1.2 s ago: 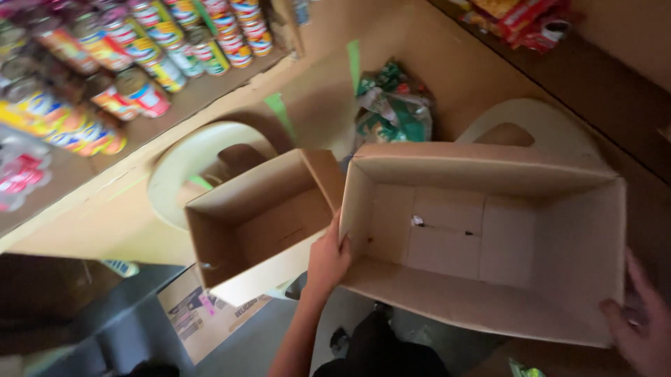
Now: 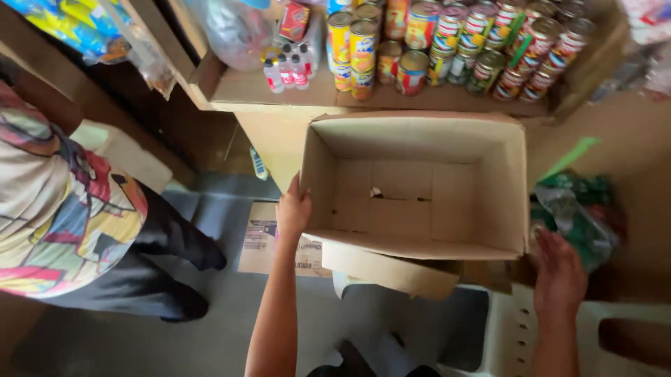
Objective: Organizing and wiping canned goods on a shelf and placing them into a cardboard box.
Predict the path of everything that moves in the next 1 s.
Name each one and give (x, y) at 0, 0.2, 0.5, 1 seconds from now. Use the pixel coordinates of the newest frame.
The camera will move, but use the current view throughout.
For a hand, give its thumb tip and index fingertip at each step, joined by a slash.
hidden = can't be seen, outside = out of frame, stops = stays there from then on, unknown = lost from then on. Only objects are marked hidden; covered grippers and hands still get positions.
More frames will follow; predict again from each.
large open cardboard box: (414, 188) (423, 196) (434, 197) (421, 181)
smaller open cardboard box: (393, 270) (393, 270) (410, 277) (417, 281)
left hand: (306, 188)/(297, 168) (312, 186)/(303, 165) (314, 186)/(305, 163) (314, 178)/(306, 154)
right hand: (558, 245)/(544, 241) (496, 263)/(500, 266) (453, 266)/(464, 265) (493, 283)/(495, 273)

